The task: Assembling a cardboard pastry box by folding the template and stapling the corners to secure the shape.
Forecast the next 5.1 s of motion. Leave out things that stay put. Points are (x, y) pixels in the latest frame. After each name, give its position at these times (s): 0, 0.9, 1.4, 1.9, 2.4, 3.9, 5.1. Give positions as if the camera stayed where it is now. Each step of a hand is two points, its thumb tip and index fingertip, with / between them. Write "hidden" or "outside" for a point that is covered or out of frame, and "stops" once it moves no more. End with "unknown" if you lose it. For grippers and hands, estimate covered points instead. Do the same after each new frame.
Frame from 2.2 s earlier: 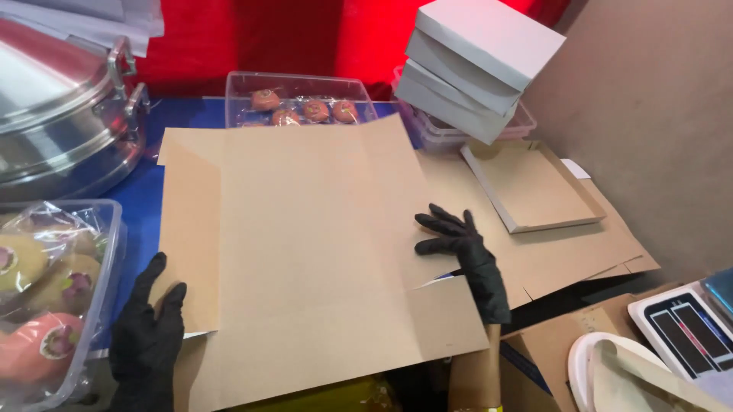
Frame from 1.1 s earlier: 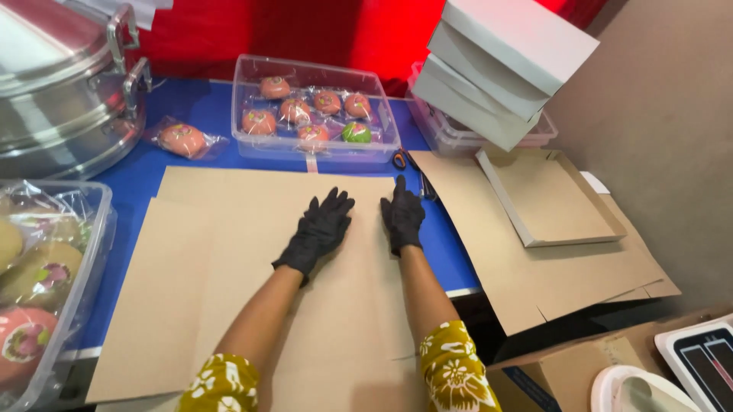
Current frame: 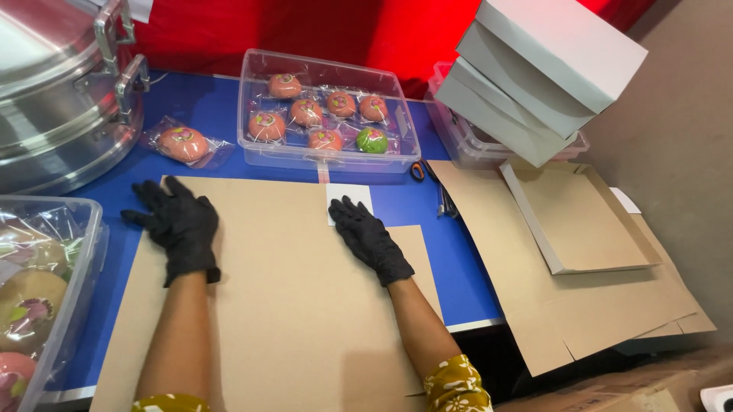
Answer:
brown and white cardboard box template: (286, 309) (284, 310) (292, 310) (290, 308) (291, 305) (291, 320) (290, 328)
left hand: (211, 199)/(175, 176) (166, 182)/(155, 185) (274, 225)/(271, 211) (281, 218)/(277, 199) (261, 212)/(232, 172) (233, 256)/(246, 243) (321, 263)/(308, 221)
right hand: (340, 225)/(329, 208) (339, 228)/(336, 221) (334, 223)/(327, 205) (337, 214)/(329, 201) (352, 211)/(370, 171) (362, 233)/(361, 238) (360, 203)/(366, 199)

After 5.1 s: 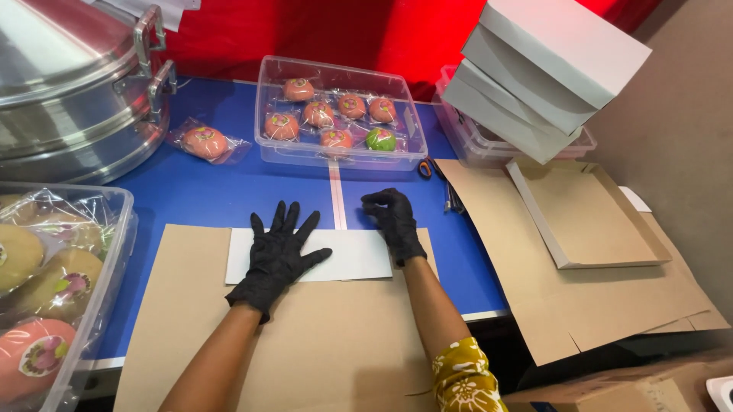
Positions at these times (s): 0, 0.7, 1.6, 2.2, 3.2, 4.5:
brown and white cardboard box template: (300, 314) (301, 307) (303, 306) (314, 310) (314, 309) (293, 307)
left hand: (329, 252)/(318, 213) (333, 246)/(308, 201) (316, 238)/(299, 200) (302, 232)/(291, 203) (326, 235)/(317, 206) (341, 231)/(342, 212)
right hand: (367, 196)/(372, 192) (337, 209)/(328, 200) (312, 227)/(314, 198) (310, 230)/(314, 202) (322, 222)/(330, 195) (376, 214)/(410, 190)

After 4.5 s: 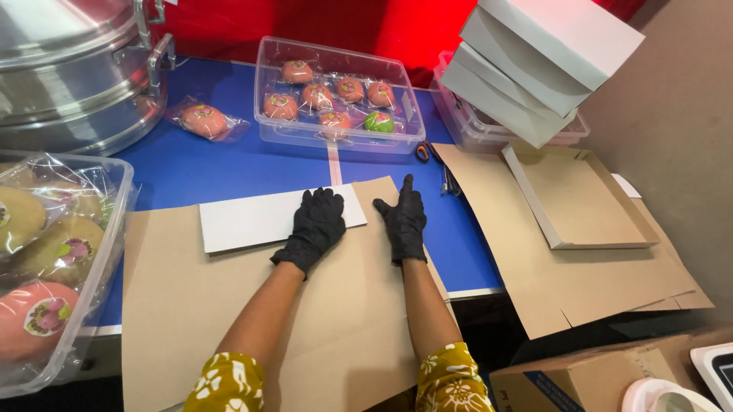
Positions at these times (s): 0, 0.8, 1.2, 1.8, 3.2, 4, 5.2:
brown and white cardboard box template: (292, 292) (294, 297) (288, 297) (281, 300) (270, 303) (292, 313) (294, 301)
left hand: (340, 217)/(340, 198) (340, 218)/(345, 201) (328, 208)/(338, 193) (311, 197)/(304, 176) (332, 211)/(332, 190) (303, 194)/(303, 184) (219, 241)/(236, 198)
right hand: (376, 200)/(409, 176) (373, 197)/(366, 185) (363, 200)/(351, 183) (319, 229)/(326, 199) (320, 342)/(321, 296) (360, 306)/(348, 294) (320, 245)/(302, 215)

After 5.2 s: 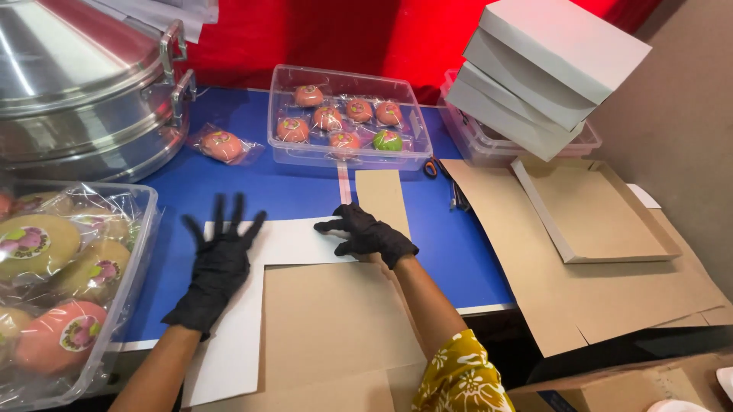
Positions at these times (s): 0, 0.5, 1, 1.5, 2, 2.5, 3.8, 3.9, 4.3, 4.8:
brown and white cardboard box template: (315, 309) (318, 302) (321, 304) (324, 302) (329, 302) (329, 299) (330, 305) (330, 307) (333, 311) (334, 305)
left hand: (246, 252)/(262, 212) (338, 257)/(340, 220) (350, 245)/(354, 226) (362, 233)/(375, 210) (366, 231)/(376, 208) (365, 230)/(376, 207) (358, 233)/(366, 220) (356, 235)/(370, 219) (360, 237)/(366, 224) (357, 228)/(364, 206)
right hand: (339, 255)/(322, 226) (330, 256)/(326, 224) (399, 198)/(400, 196) (377, 193)/(385, 195) (382, 189)/(387, 190) (376, 184)/(375, 171) (368, 216)/(373, 202) (366, 228)/(368, 203) (370, 246)/(379, 218) (374, 218)/(392, 173)

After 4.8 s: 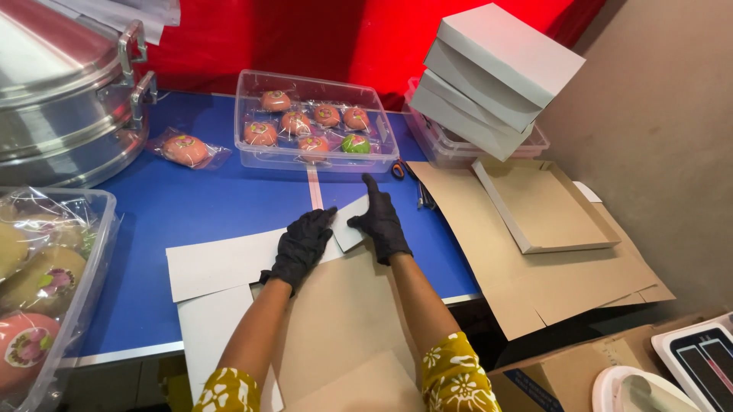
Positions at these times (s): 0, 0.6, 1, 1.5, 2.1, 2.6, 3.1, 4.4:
brown and white cardboard box template: (309, 311) (307, 299) (315, 278) (323, 287) (326, 293) (326, 298) (327, 298) (290, 292)
left hand: (330, 233)/(335, 211) (309, 217)/(306, 196) (264, 178)/(256, 176) (230, 220)/(214, 219) (221, 241)/(236, 227) (283, 231)/(284, 215) (287, 239)/(290, 217) (292, 259)/(267, 223)
right hand: (346, 222)/(362, 178) (328, 194)/(335, 141) (293, 176)/(301, 153) (256, 232)/(260, 230) (262, 266)/(242, 244) (256, 289)/(247, 261) (268, 277)/(277, 235) (318, 206)/(323, 187)

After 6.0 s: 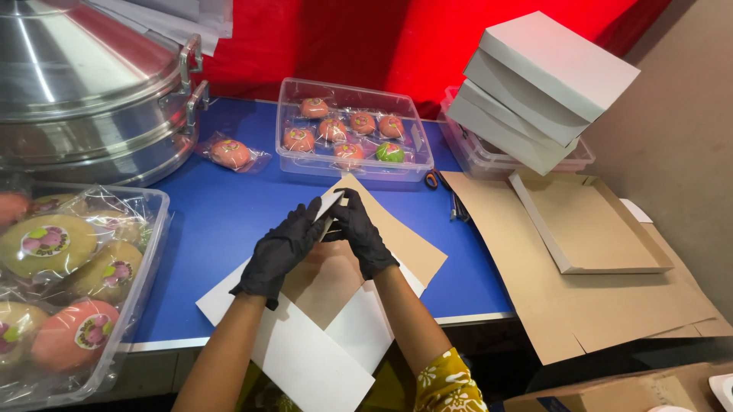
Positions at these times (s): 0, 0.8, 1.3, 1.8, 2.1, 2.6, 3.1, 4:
brown and white cardboard box template: (323, 288) (325, 288) (331, 283) (324, 280) (331, 272) (334, 279) (338, 281) (340, 280)
left hand: (324, 227)/(322, 203) (293, 219)/(314, 214) (341, 254)/(337, 228) (331, 255)/(309, 231) (334, 273)/(320, 244) (307, 246)/(304, 242) (290, 221)/(292, 208) (282, 215)/(272, 200)
right hand: (329, 208)/(334, 197) (360, 214)/(318, 213) (359, 222)/(369, 200) (337, 263)/(355, 226) (340, 255)/(342, 220) (339, 232)/(351, 206) (384, 213)/(390, 192) (383, 201)/(411, 185)

